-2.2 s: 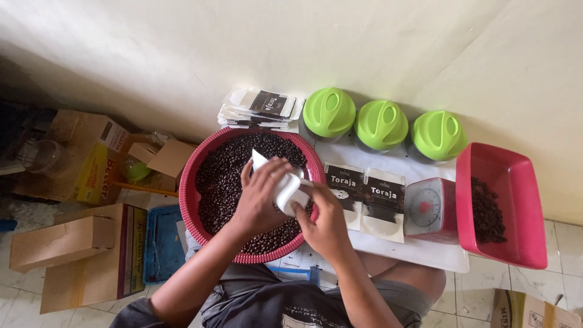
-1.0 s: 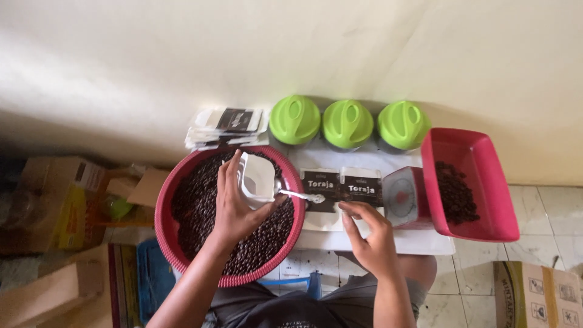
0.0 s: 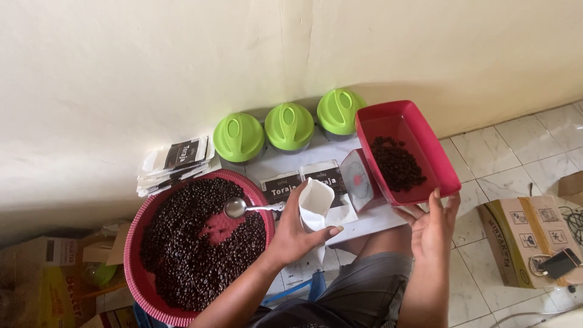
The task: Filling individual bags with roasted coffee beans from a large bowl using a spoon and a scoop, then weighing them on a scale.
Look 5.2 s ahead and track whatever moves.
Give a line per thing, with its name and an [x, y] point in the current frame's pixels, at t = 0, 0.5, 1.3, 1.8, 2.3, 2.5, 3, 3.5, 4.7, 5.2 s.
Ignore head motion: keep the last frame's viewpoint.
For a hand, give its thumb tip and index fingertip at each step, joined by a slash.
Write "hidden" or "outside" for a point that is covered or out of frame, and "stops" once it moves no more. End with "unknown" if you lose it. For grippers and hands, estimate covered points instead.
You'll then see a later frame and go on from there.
white stand-up coffee pouch: [315, 207] [313, 207] [194, 249] [199, 247] [168, 255] [177, 252] [197, 242] [206, 236] stops
red rectangular weighing tray: [407, 152] [394, 151] [260, 198] [280, 191] [282, 177] [281, 174] [274, 168] [236, 165] [221, 172] [209, 173]
left hand: [338, 233]/[309, 182] [332, 232]/[312, 176] [210, 266]/[213, 217] [217, 272]/[199, 217] [199, 271]/[156, 230] [207, 270]/[160, 225] [225, 261]/[174, 216] [238, 256]/[192, 214] [239, 248]/[188, 206] [238, 247]/[184, 206]
right hand: [436, 190]/[452, 184] [423, 203]/[450, 187] [291, 208]/[294, 197] [314, 197]/[317, 172] [308, 190]/[320, 163] [310, 187]/[319, 161] [298, 186]/[312, 154] [250, 200]/[270, 149] [240, 226]/[246, 175] [230, 231]/[232, 180]

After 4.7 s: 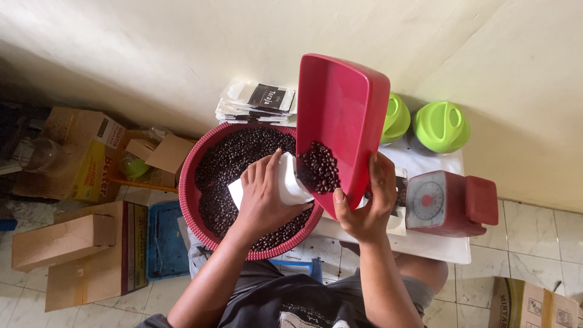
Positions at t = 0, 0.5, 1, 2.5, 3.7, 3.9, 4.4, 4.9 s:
white stand-up coffee pouch: [288, 182] [284, 182] [281, 183] [279, 178] [260, 172] [279, 171] [331, 175] [353, 185]
red rectangular weighing tray: [341, 135] [333, 130] [318, 127] [297, 134] [371, 167] [392, 175] [504, 212] [515, 214]
left hand: [305, 209]/[279, 150] [306, 208]/[276, 148] [304, 209]/[271, 149] [304, 202]/[264, 145] [248, 175]/[248, 131] [284, 180]/[280, 146] [341, 196]/[333, 154] [363, 217]/[363, 166]
right hand: [337, 193]/[375, 149] [330, 193]/[366, 149] [318, 194]/[352, 148] [306, 204]/[349, 174] [399, 203]/[410, 176] [427, 221]/[436, 191] [544, 276]/[542, 247] [578, 278]/[535, 245]

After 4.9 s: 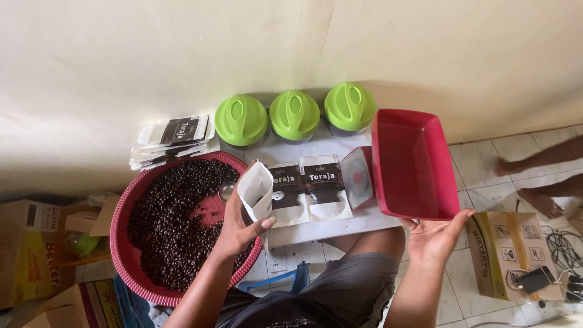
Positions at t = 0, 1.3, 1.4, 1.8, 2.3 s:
white stand-up coffee pouch: [257, 193] [236, 208] [234, 213] [241, 231] [316, 182]
red rectangular weighing tray: [415, 165] [410, 154] stops
left hand: [273, 221]/[264, 171] [235, 221]/[238, 176] [222, 221]/[243, 172] [224, 242]/[239, 209] [172, 226]/[190, 190]
right hand: [474, 204]/[440, 187] [459, 235]/[472, 237] [419, 234]/[434, 229] [268, 230]/[263, 232] [324, 207]/[322, 212]

